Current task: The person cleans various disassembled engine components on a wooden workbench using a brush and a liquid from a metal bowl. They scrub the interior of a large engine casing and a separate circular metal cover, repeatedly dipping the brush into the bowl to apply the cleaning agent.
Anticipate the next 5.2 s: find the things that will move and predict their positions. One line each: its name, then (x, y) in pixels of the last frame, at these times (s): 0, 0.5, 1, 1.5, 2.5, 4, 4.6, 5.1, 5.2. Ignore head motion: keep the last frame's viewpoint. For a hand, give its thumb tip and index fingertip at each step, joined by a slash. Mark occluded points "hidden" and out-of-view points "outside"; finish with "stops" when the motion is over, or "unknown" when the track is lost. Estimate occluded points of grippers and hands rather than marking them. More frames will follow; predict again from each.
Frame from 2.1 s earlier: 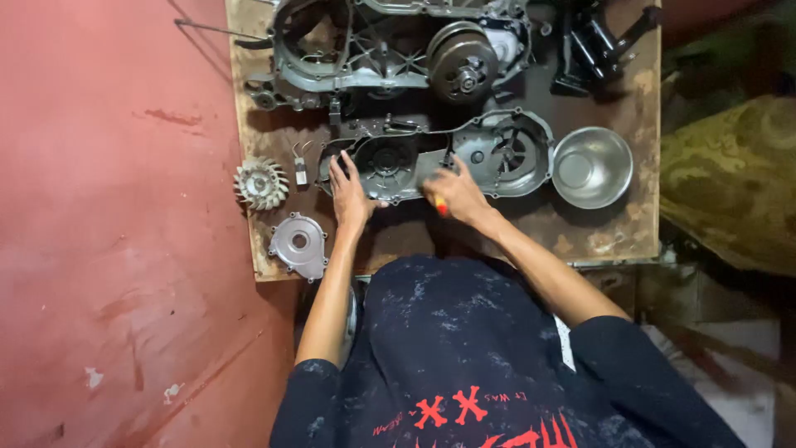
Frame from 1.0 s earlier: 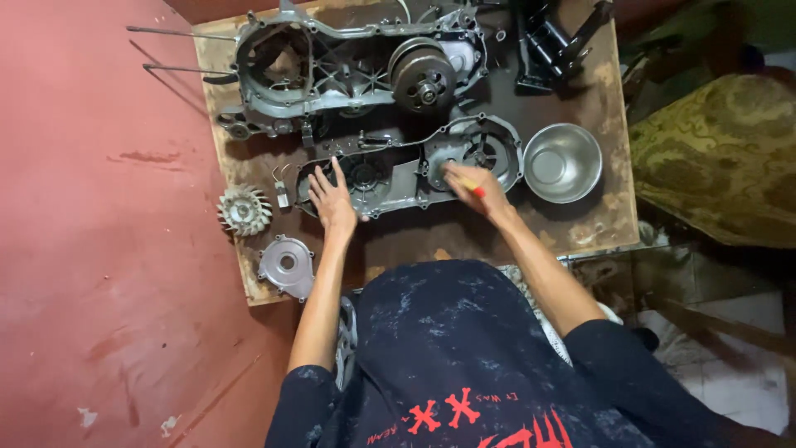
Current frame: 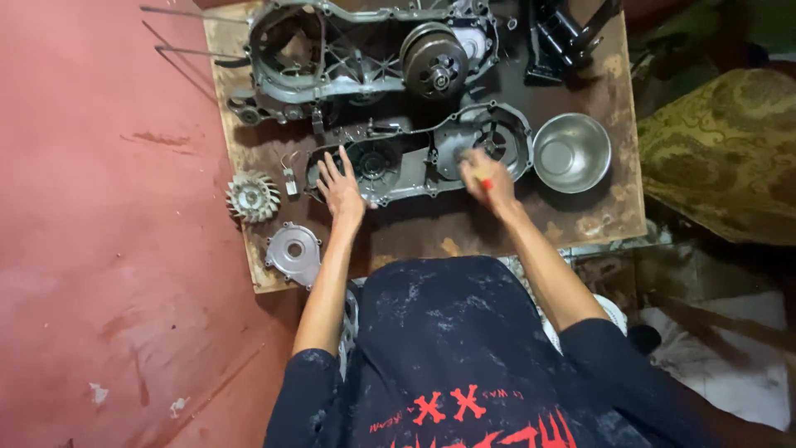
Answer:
wooden brush with red-tipped handle: (479, 173) (493, 161) (467, 156) (463, 170) (473, 159) (567, 180) (464, 150) (486, 151) (482, 158)
left hand: (374, 205)/(338, 148) (368, 206)/(334, 148) (369, 209)/(332, 149) (370, 210)/(333, 150) (367, 175)/(380, 133) (422, 202)/(434, 129) (410, 199)/(403, 131) (408, 187)/(406, 131) (410, 198)/(403, 133)
right hand: (464, 166)/(462, 161) (475, 149)/(479, 141) (448, 149)/(449, 138) (447, 172)/(448, 161) (458, 160)/(460, 153) (566, 169)/(570, 168) (454, 141)/(454, 123) (479, 133)/(478, 121) (471, 145)/(472, 129)

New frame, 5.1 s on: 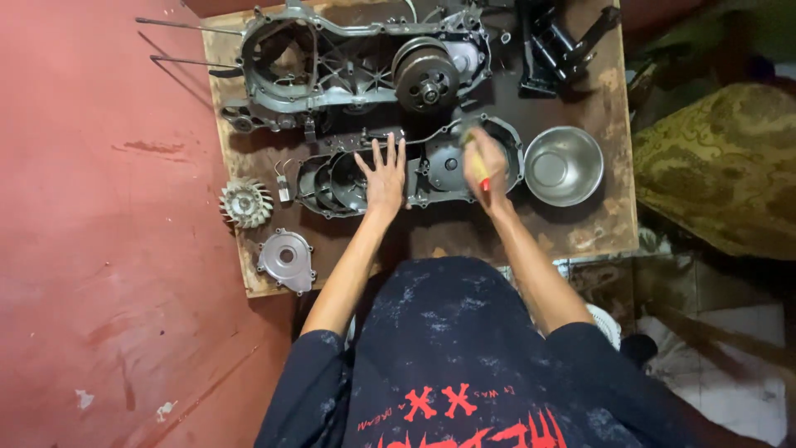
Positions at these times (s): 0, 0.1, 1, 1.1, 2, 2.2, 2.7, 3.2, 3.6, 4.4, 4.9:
wooden brush with red-tipped handle: (478, 161) (474, 167) (485, 177) (476, 182) (506, 171) (502, 170) (502, 171) (473, 179) (415, 188) (374, 185) (388, 166)
left hand: (403, 193)/(400, 138) (405, 205)/(398, 140) (402, 195)/(401, 141) (396, 173)/(401, 137) (395, 177)/(400, 138) (394, 177)/(401, 139) (396, 175)/(400, 139) (398, 210)/(394, 141) (352, 213)/(318, 154) (351, 208)/(321, 158) (332, 197)/(320, 160)
right hand: (471, 142)/(471, 130) (463, 154)/(464, 138) (478, 163)/(483, 149) (468, 175)/(467, 161) (500, 163)/(503, 152) (496, 166)/(494, 165) (495, 168)/(492, 185) (460, 179)/(449, 182) (398, 184)/(397, 178) (368, 193)/(359, 184) (371, 167)/(379, 167)

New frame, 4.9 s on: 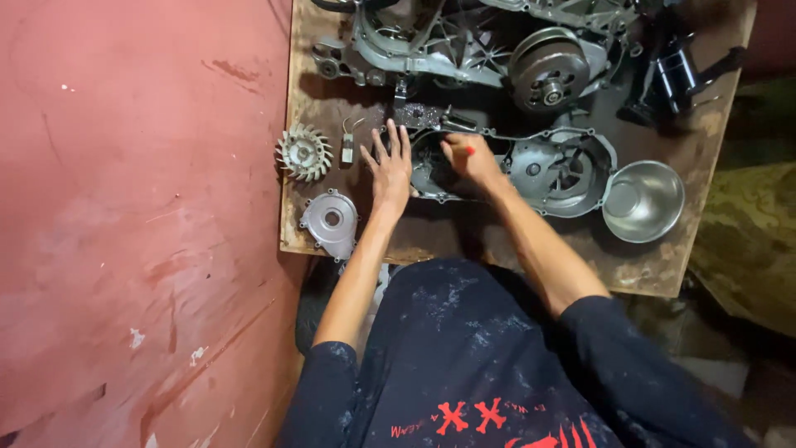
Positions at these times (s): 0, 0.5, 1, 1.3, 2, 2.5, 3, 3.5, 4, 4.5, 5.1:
wooden brush with red-tipped handle: (460, 148) (447, 169) (450, 156) (464, 146) (457, 168) (445, 162) (499, 191) (632, 195) (651, 213) (624, 203) (607, 184)
round silver metal cover with center hole: (331, 223) (331, 223) (331, 223) (331, 223) (339, 222) (349, 221) (388, 213) (468, 179) (546, 184) (566, 190) (542, 176)
left hand: (395, 167)/(400, 125) (400, 167)/(401, 124) (420, 194)/(408, 128) (411, 170)/(410, 129) (347, 211)/(319, 198) (351, 220)/(312, 219) (377, 205)/(365, 196) (435, 171)/(458, 163) (492, 150)/(520, 143) (502, 141)/(550, 135) (489, 135)/(528, 130)
right hand: (443, 144)/(450, 147) (439, 169)/(431, 155) (434, 145)/(431, 141) (448, 139)/(441, 136) (447, 174)/(439, 164) (426, 166)/(423, 163) (475, 183)/(472, 174) (633, 178)/(639, 175) (651, 187)/(653, 179) (578, 185)/(586, 167) (611, 147)/(620, 126)

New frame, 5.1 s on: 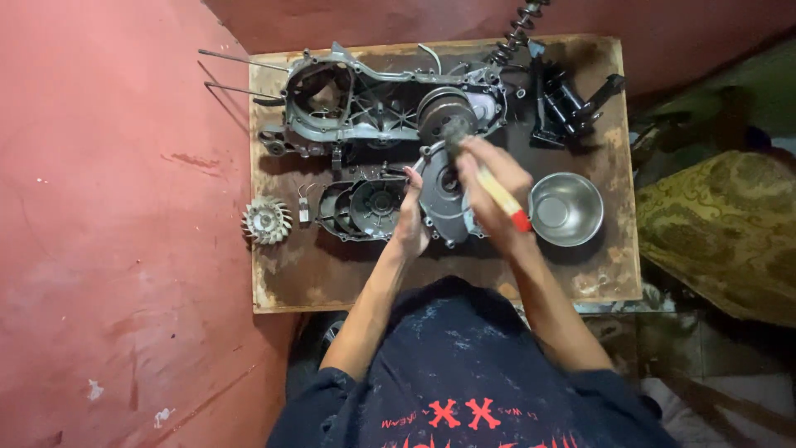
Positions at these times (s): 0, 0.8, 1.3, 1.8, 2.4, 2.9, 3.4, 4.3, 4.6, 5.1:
wooden brush with red-tipped handle: (489, 182) (494, 206) (504, 207) (508, 208) (483, 249) (480, 227) (479, 215) (505, 189) (519, 173) (532, 191)
round silver metal cover with center hole: (449, 190) (438, 169) (440, 165) (438, 162) (433, 154) (460, 156) (465, 163) (460, 168) (455, 167) (450, 162)
left hand: (407, 171)/(445, 164) (386, 156)/(430, 144) (384, 155)/(425, 138) (377, 154)/(418, 134) (373, 147)/(401, 126) (394, 146)/(448, 147) (408, 154)/(448, 142) (403, 141)/(461, 147) (403, 139)/(453, 134) (411, 135)/(425, 130)
right hand: (479, 153)/(480, 137) (487, 172)/(485, 158) (497, 174)/(497, 157) (495, 177)/(493, 163) (462, 227)/(455, 213) (463, 191)/(462, 176) (469, 172)/(468, 156) (457, 184)/(449, 168) (470, 175)/(466, 155) (481, 182)/(473, 166)

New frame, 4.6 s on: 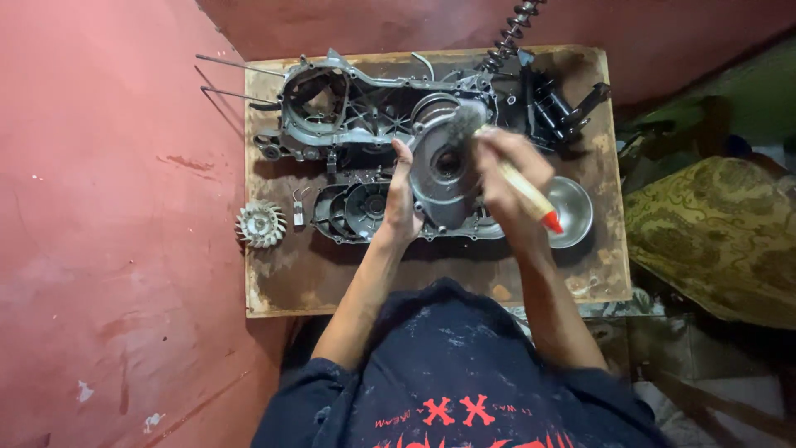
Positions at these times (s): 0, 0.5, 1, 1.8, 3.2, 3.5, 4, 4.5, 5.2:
wooden brush with red-tipped handle: (507, 172) (521, 188) (550, 211) (503, 225) (486, 240) (471, 249) (494, 231) (500, 211) (502, 231)
round silver metal cover with center hole: (446, 168) (441, 164) (433, 166) (430, 179) (445, 181) (438, 179) (440, 185) (436, 170) (428, 194)
left hand: (396, 142)/(444, 137) (403, 139)/(417, 134) (393, 128)/(411, 120) (405, 141)/(450, 120) (376, 155)/(439, 113) (369, 154)/(432, 112) (376, 159)/(436, 128) (373, 152)/(445, 138) (344, 164)/(434, 117)
right hand: (460, 174)/(456, 155) (471, 181)/(464, 165) (491, 209)/(491, 185) (463, 228)/(454, 213) (465, 206)/(458, 192) (447, 219)/(440, 204) (479, 192)/(474, 174) (478, 177)/(480, 157) (453, 221)/(450, 203)

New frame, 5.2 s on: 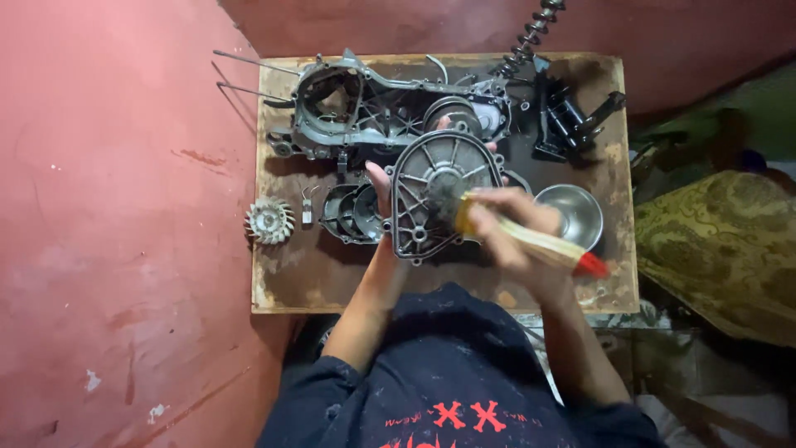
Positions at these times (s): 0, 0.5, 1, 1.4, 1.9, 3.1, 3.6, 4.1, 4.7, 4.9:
wooden brush with red-tipped handle: (516, 233) (510, 231) (506, 249) (510, 243) (570, 204) (502, 219) (492, 245) (478, 269) (489, 256) (491, 264)
round silver metal cover with center hole: (442, 192) (451, 177) (451, 181) (454, 174) (453, 185) (449, 193) (457, 193) (456, 189) (449, 181) (445, 179)
left hand: (360, 158)/(452, 114) (393, 137)/(461, 105) (403, 137)/(466, 107) (404, 150)/(465, 122) (423, 160)/(459, 159) (411, 176)/(454, 174) (422, 168)/(470, 159) (420, 162)/(474, 158) (406, 153)/(464, 150) (399, 153)/(461, 135)
right hand: (467, 220)/(465, 202) (459, 226)/(460, 207) (458, 235)/(459, 214) (496, 200)/(500, 188) (558, 198)/(563, 196) (461, 203)/(453, 187) (452, 218)/(448, 202) (450, 231)/(446, 215) (451, 236)/(445, 219) (470, 228)/(465, 215)

